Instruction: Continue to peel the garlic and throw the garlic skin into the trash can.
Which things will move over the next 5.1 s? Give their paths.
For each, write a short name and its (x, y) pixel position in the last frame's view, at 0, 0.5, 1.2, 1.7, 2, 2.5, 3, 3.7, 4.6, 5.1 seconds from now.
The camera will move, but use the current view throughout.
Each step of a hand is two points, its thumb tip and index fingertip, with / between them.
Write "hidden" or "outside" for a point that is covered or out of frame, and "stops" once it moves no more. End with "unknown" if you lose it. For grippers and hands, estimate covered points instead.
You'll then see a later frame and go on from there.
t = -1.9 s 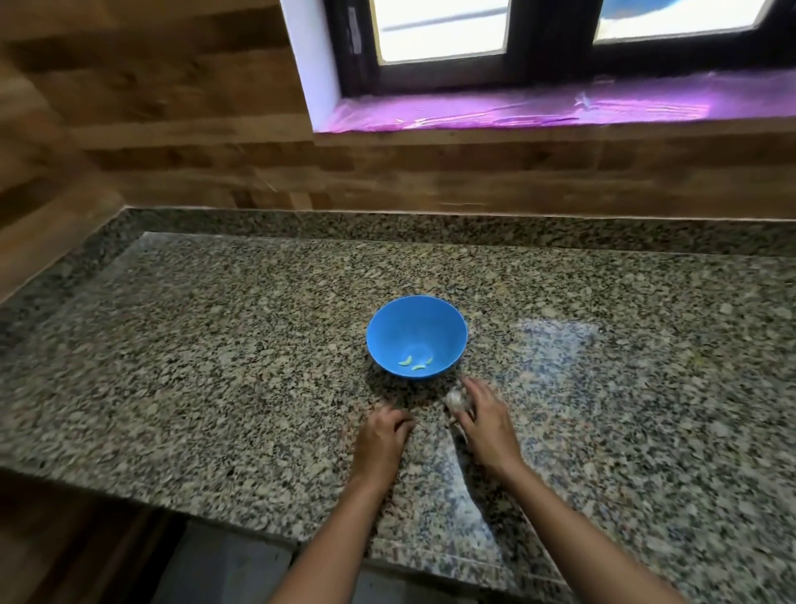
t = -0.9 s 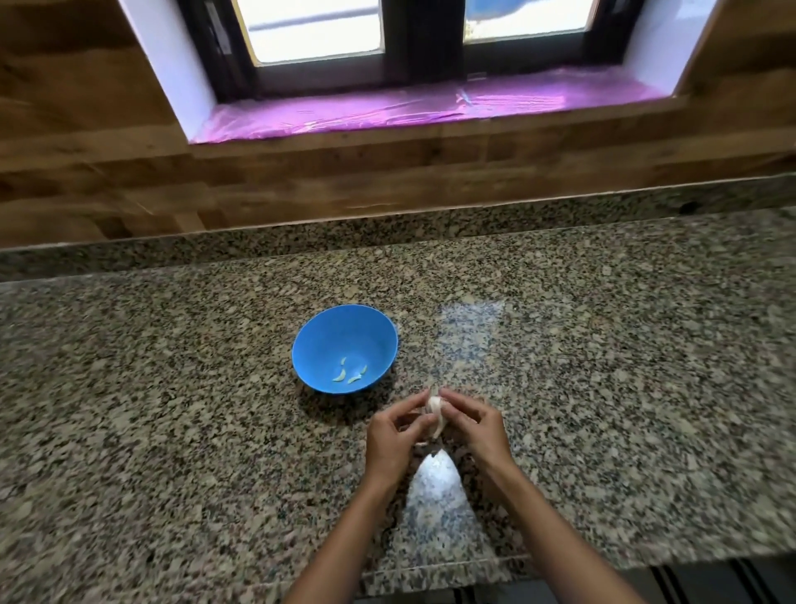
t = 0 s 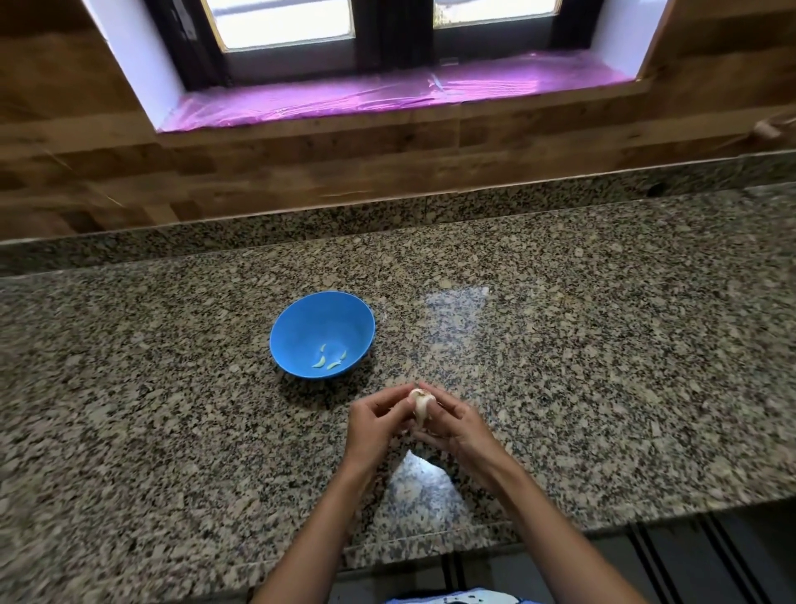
white garlic bulb: (422, 402) (430, 401) (424, 411) (460, 403) stops
curved garlic clove: hidden hidden hidden (391, 407) (389, 406) (385, 407) (402, 421) (401, 417) (402, 425) (403, 434)
papery garlic skin: hidden hidden hidden hidden hidden hidden hidden hidden (385, 408) (401, 441)
left hand: (415, 399)/(415, 381) (434, 414)/(426, 388) (423, 409)/(419, 406) (394, 411)/(391, 413) (386, 405)/(387, 413) (374, 442)/(380, 436) (398, 422)/(404, 411) (396, 418)/(404, 430) (375, 403)/(381, 419) (399, 439)/(402, 427)
right hand: (423, 402)/(415, 381) (433, 408)/(428, 389) (424, 411)/(418, 399) (442, 410)/(466, 374) (396, 441)/(402, 413) (401, 445)/(418, 413) (404, 428)/(403, 396) (403, 407)/(402, 414) (404, 427)/(401, 436) (406, 433)/(400, 447)

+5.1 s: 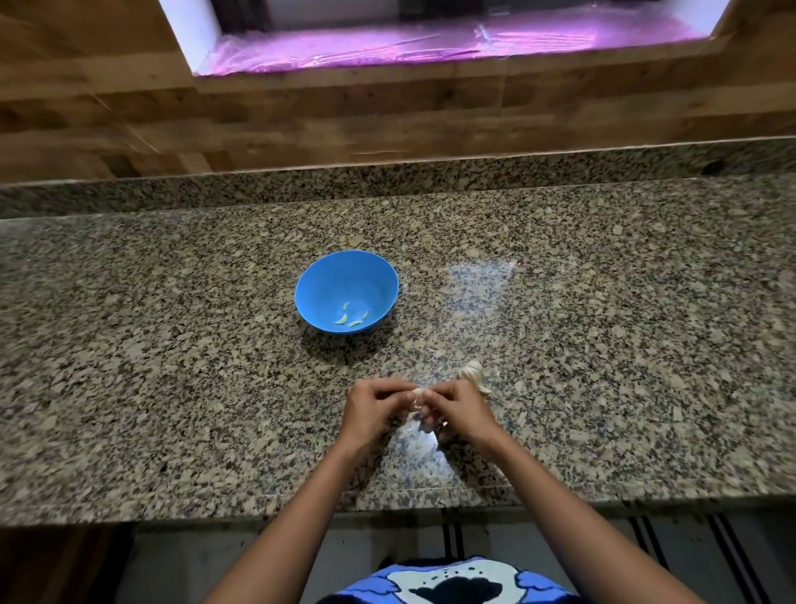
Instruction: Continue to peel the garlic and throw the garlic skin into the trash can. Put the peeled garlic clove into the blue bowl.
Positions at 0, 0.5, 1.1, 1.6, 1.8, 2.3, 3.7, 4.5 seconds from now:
curved garlic clove: (419, 394) (400, 380) (360, 380) (360, 380) (360, 380) (360, 380) hidden hidden
papery garlic skin: (417, 400) (426, 398) (478, 383) (471, 408) (449, 417) (367, 449) outside outside
left hand: (415, 398)/(418, 387) (399, 388)/(395, 375) (449, 389)/(407, 350) (420, 427)/(434, 399) (390, 460)/(402, 441) (309, 456)/(309, 448) outside outside
right hand: (422, 392)/(415, 406) (426, 395)/(421, 404) (475, 383)/(472, 390) (469, 405)/(464, 414) (451, 415)/(445, 424) (363, 457)/(362, 464) outside outside

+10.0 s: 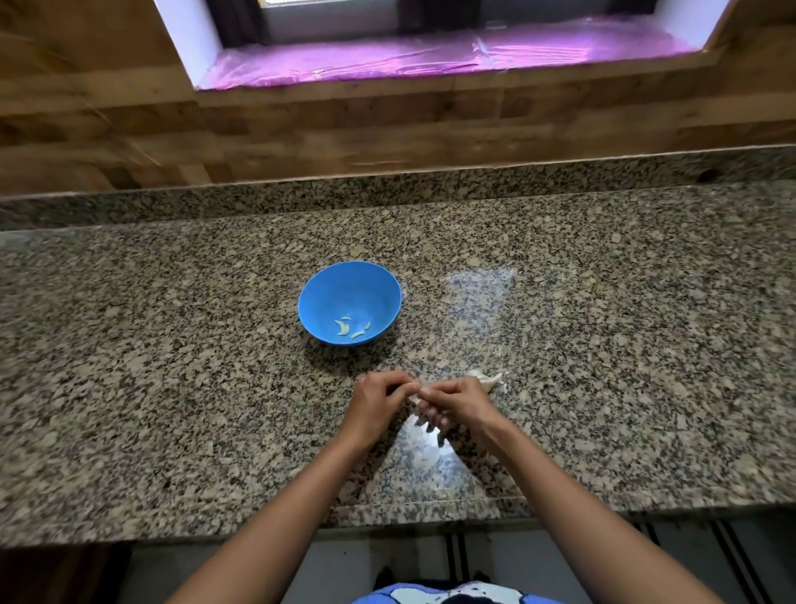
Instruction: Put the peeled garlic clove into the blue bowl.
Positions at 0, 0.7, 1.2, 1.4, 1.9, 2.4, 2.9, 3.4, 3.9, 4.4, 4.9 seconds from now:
left hand: (418, 387)/(419, 390) (416, 378)/(417, 378) (413, 366)/(416, 377) (401, 371)/(403, 388) (417, 394)/(421, 380) (415, 391)/(400, 375) (412, 388)/(411, 379) (409, 386)/(405, 375) (406, 388)/(397, 374) (410, 389)/(392, 370) (412, 386)/(395, 369)

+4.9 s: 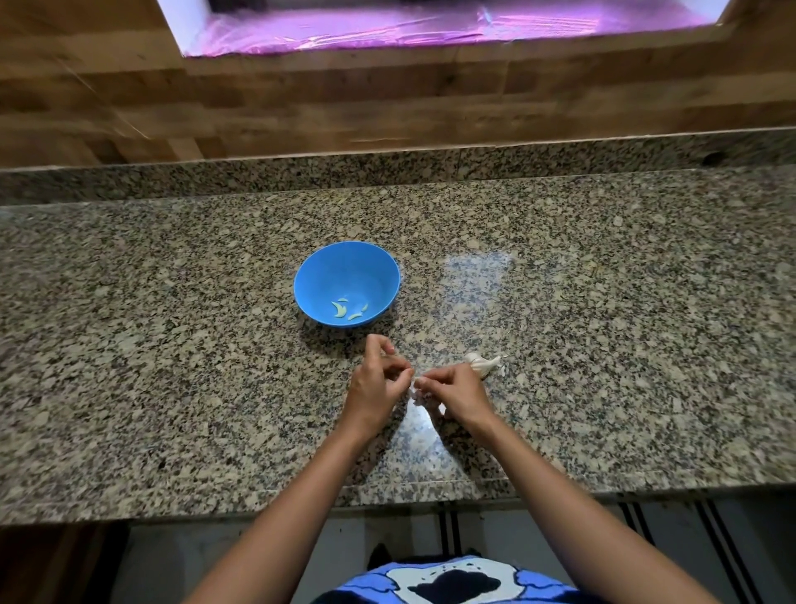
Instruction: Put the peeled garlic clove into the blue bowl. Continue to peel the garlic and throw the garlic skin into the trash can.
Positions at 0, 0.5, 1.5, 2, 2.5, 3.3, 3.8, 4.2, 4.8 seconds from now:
left hand: (410, 368)/(392, 351) (417, 374)/(401, 351) (416, 369)/(395, 353) (410, 370)/(402, 353) (420, 373)/(419, 356) (397, 379)/(407, 368) (414, 379)/(416, 367) stops
right hand: (416, 378)/(413, 385) (421, 372)/(418, 377) (418, 373)/(418, 378) (426, 369)/(425, 369) (424, 377)/(421, 373) (425, 377)/(424, 367) (423, 375)/(425, 368) (422, 378)/(412, 375) (421, 370)/(409, 382)

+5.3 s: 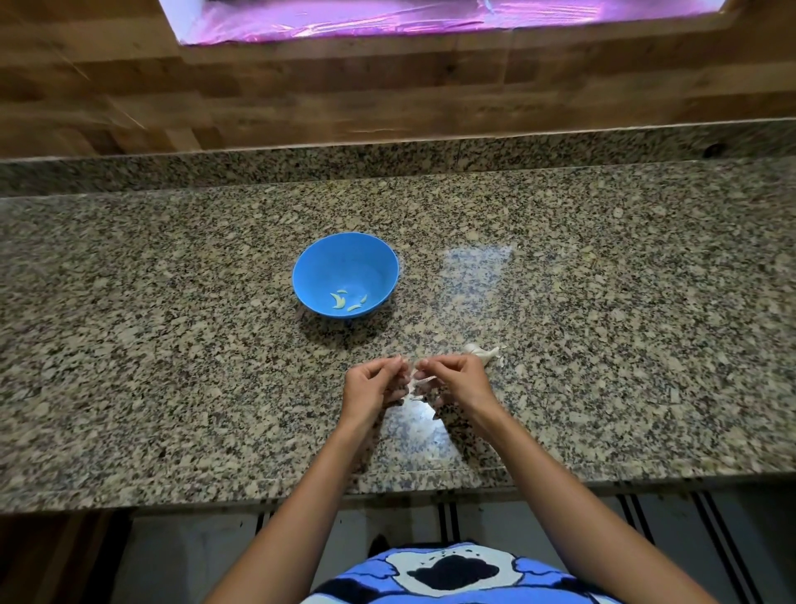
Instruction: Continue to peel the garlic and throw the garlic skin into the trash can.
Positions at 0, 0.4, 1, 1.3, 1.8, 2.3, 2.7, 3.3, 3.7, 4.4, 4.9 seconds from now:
papery garlic skin: (422, 380) (419, 374) (470, 380) (464, 382) (393, 399) outside outside outside outside hidden hidden
left hand: (400, 361)/(409, 364) (395, 358)/(398, 364) (445, 381)/(444, 354) (393, 434)/(405, 420) (370, 409)/(373, 401) outside outside outside outside outside (311, 390)/(314, 383)
right hand: (421, 362)/(414, 367) (416, 368)/(413, 368) (472, 379)/(467, 378) (464, 381)/(459, 381) (389, 388)/(386, 391) outside outside outside outside outside (373, 385)/(365, 365)

